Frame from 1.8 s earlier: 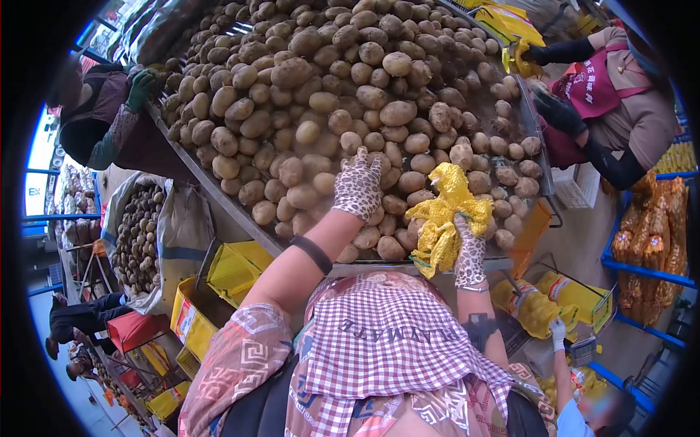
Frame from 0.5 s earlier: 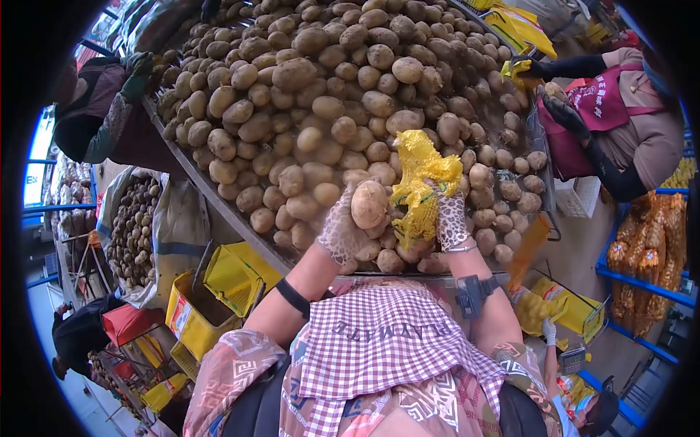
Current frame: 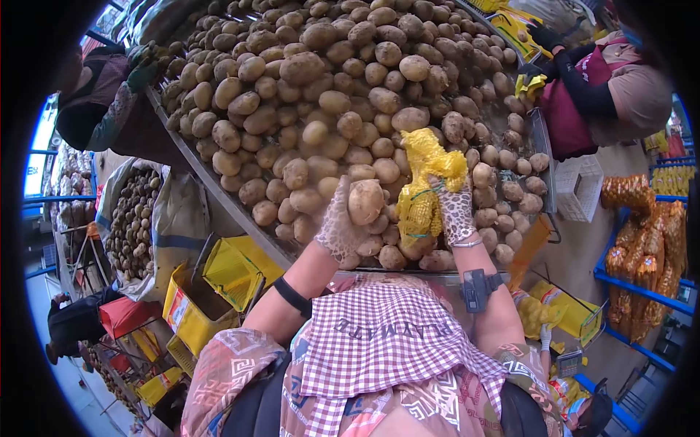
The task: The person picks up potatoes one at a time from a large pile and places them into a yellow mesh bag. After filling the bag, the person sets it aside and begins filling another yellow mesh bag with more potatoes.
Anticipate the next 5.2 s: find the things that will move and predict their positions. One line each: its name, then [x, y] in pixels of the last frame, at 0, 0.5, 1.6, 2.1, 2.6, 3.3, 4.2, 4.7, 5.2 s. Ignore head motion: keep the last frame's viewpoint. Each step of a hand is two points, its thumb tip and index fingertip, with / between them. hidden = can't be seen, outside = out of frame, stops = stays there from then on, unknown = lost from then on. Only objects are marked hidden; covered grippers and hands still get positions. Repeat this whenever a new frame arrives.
yellow mesh bag: [427, 184] [428, 185] [381, 180] [359, 222] [365, 202] [410, 228] [374, 177] [353, 161] [318, 199]
large round potato: [365, 202] [364, 202] [341, 218] [309, 210] [299, 205] [225, 268] hidden hidden hidden
oval brown potato: hidden hidden hidden hidden hidden [360, 211] [327, 208] [336, 190] [333, 190]
left hand: [344, 178]/[373, 182] [355, 186]/[368, 183] [327, 194]/[353, 192] [283, 202]/[310, 192] [272, 188]/[300, 179] [204, 261]/[213, 258] [298, 208]/[322, 177] [309, 186]/[329, 170] [310, 168]/[340, 163]
right hand: [423, 178]/[428, 171] [420, 184]/[430, 176] [375, 198]/[380, 180] [385, 239]/[379, 217] [369, 233]/[371, 208] [423, 239]/[431, 207] [388, 198]/[394, 160] [365, 192]/[376, 164] [344, 219]/[338, 194]

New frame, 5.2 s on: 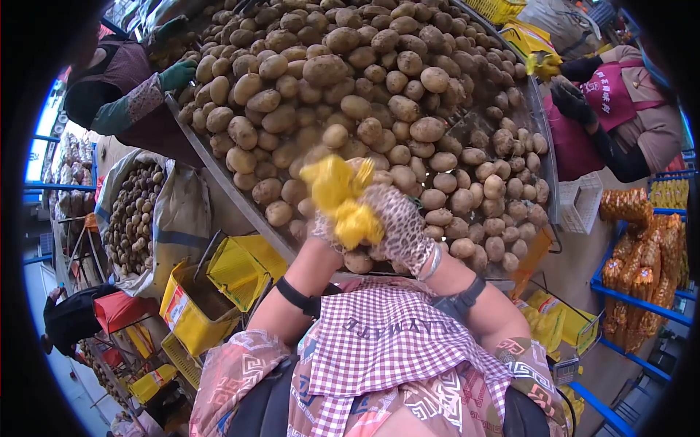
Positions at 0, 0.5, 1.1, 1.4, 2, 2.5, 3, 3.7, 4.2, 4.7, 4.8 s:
yellow mesh bag: [342, 201] [395, 148] [344, 228] [423, 154] [352, 201] [466, 216] [474, 244] [496, 282] [503, 286] [514, 276] [515, 276]
oval brown potato: [354, 193] [351, 193] [348, 191] [344, 193] [347, 223] [231, 263] hidden hidden hidden hidden hidden
left hand: [333, 170]/[362, 167] [338, 191]/[346, 178] [336, 193]/[357, 182] [325, 184]/[351, 178] [324, 200]/[356, 196] [224, 255]/[220, 252] [303, 228]/[286, 203] [429, 204]/[429, 171] [495, 207]/[498, 183] [464, 241]/[477, 228] [462, 239]/[473, 225]
right hand: [367, 222]/[363, 197] [387, 189]/[390, 158] [367, 248]/[358, 221] [412, 172]/[426, 150] [372, 220]/[380, 192] [470, 217]/[483, 206] [478, 244]/[494, 235] [502, 281]/[514, 277] [515, 289]/[512, 283] [526, 283]/[521, 274] [527, 282]/[522, 272]

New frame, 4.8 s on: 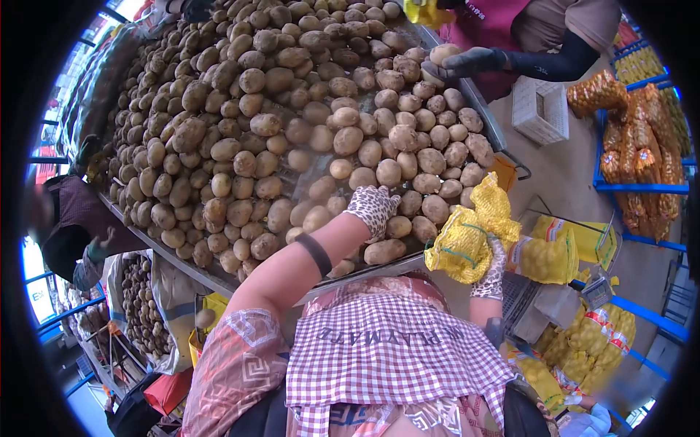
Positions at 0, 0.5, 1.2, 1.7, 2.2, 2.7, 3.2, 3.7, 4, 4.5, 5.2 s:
yellow mesh bag: [472, 232] [459, 209] [456, 214] [468, 188] [387, 180] [351, 229] [304, 197] [310, 216] [307, 217] [323, 206] [258, 247]
rough muddy potato: [380, 203] [376, 192] [426, 189] [426, 189] hidden hidden hidden hidden hidden hidden hidden
large oval potato: hidden hidden [345, 139] [347, 174] [298, 217] [258, 237] [260, 232] [265, 235] [263, 238] [253, 239] [272, 260]
left hand: [382, 221]/[393, 199] [363, 176]/[392, 168] [353, 156]/[344, 126] [323, 166]/[346, 152] [272, 200]/[301, 191] [241, 218]/[267, 213] [241, 214]/[266, 205] [249, 240]/[262, 209] [262, 253]/[259, 210] [232, 242]/[258, 215] [254, 243]/[273, 222]
right hand: [488, 234]/[482, 222] [469, 208]/[473, 195] [461, 214]/[477, 198] [456, 194]/[477, 169] [388, 177]/[401, 160] [342, 226]/[349, 203] [303, 220]/[304, 195] [303, 220]/[313, 199] [302, 222]/[312, 204] [314, 202]/[323, 194] [278, 254]/[275, 223]

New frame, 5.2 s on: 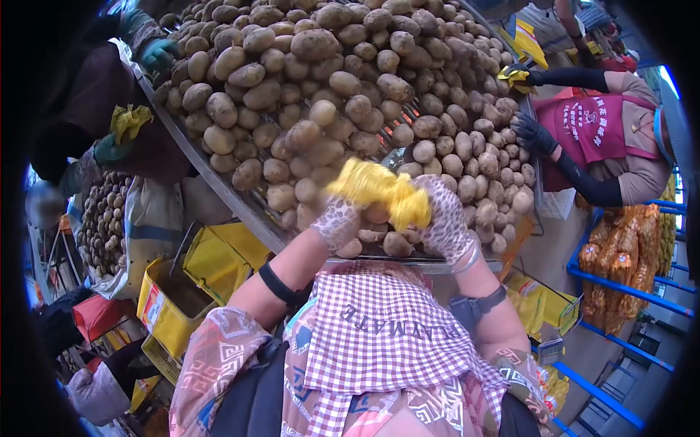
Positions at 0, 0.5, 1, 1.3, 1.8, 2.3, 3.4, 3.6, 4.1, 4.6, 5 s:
yellow mesh bag: [381, 192] [449, 189] [444, 204] [438, 216] [428, 200] [483, 227] [394, 199] [421, 181] [441, 184] [485, 213] [490, 220]
large oval potato: [375, 212] [212, 243] hidden hidden hidden hidden hidden hidden hidden hidden hidden
smooth pale potato: hidden [336, 222] [339, 220] [349, 218] [340, 209] hidden [349, 230] [347, 226] [423, 211] hidden hidden
oblong brown potato: [349, 248] [349, 248] [349, 248] [349, 248] [349, 248] [356, 244] [381, 208] [380, 194] [423, 182] [215, 236] [197, 267]
left hand: [374, 186]/[386, 176] [201, 235]/[214, 226] [313, 239]/[328, 215] [339, 237]/[359, 207] [342, 198]/[361, 199] [346, 242]/[354, 232] [377, 202]/[391, 196] [366, 178]/[391, 193] [418, 164]/[440, 175] [200, 224]/[214, 216] [206, 258]/[203, 254]
right hand: [405, 208]/[418, 179] [450, 183]/[457, 175] [447, 200]/[458, 190] [441, 216]/[452, 205] [426, 215]/[442, 193] [484, 226]/[497, 220] [402, 210]/[413, 187] [411, 199]/[421, 181] [445, 202]/[462, 188] [486, 221]/[496, 216] [486, 231]/[496, 224]

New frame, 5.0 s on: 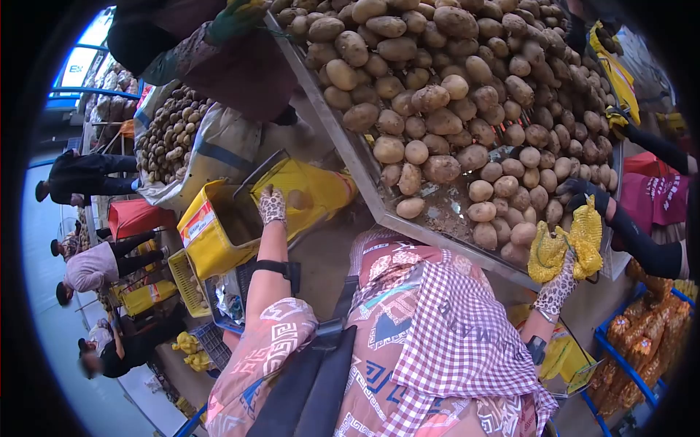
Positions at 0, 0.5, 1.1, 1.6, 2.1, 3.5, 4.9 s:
yellow mesh bag: [567, 245] [553, 311] [551, 332] [567, 308] [559, 322] [585, 206] [548, 196]
left hand: [281, 188]/[278, 184] [468, 173]/[485, 150] [536, 171]/[531, 161] [566, 191]/[569, 194] [561, 266]/[567, 270] [576, 189]/[576, 198] [542, 202]/[533, 172]
right hand: [561, 254]/[569, 252] [558, 320]/[563, 320] [557, 335]/[560, 338] [573, 315]/[576, 316] [566, 325]/[566, 328] [584, 238]/[605, 220] [542, 207]/[558, 192]

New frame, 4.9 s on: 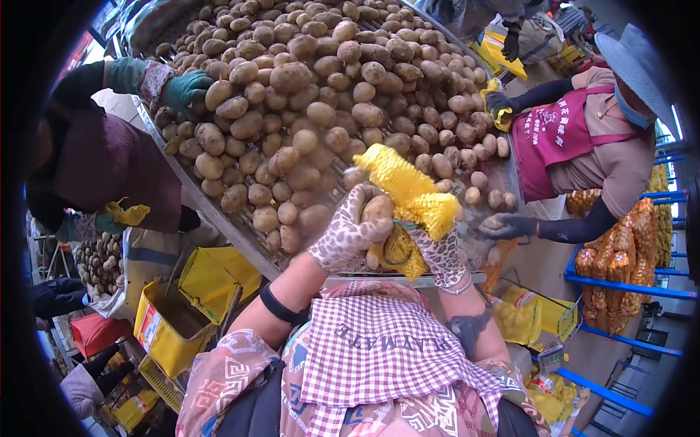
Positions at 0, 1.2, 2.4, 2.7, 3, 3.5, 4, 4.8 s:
yellow mesh bag: [409, 205] [404, 219] [430, 221] [384, 196] [362, 196] [416, 192] [408, 186] [371, 188]
round tan potato: [377, 211] [267, 268] hidden hidden hidden hidden hidden hidden
long tan potato: hidden [308, 224] [341, 182] [359, 207] [358, 208] [358, 210] [339, 202] [351, 225]
left hand: [388, 220]/[382, 192] [247, 252]/[269, 250] [330, 183]/[341, 161] [359, 220]/[361, 184] [364, 214]/[365, 180] [358, 218]/[357, 186] [318, 182]/[351, 182] [341, 206]/[371, 203]
right hand: [404, 218]/[420, 196] [395, 232]/[407, 214] [419, 235]/[436, 219] [394, 214]/[399, 194] [382, 219]/[391, 190] [405, 191]/[412, 182] [393, 187]/[401, 175] [375, 196]/[383, 180]

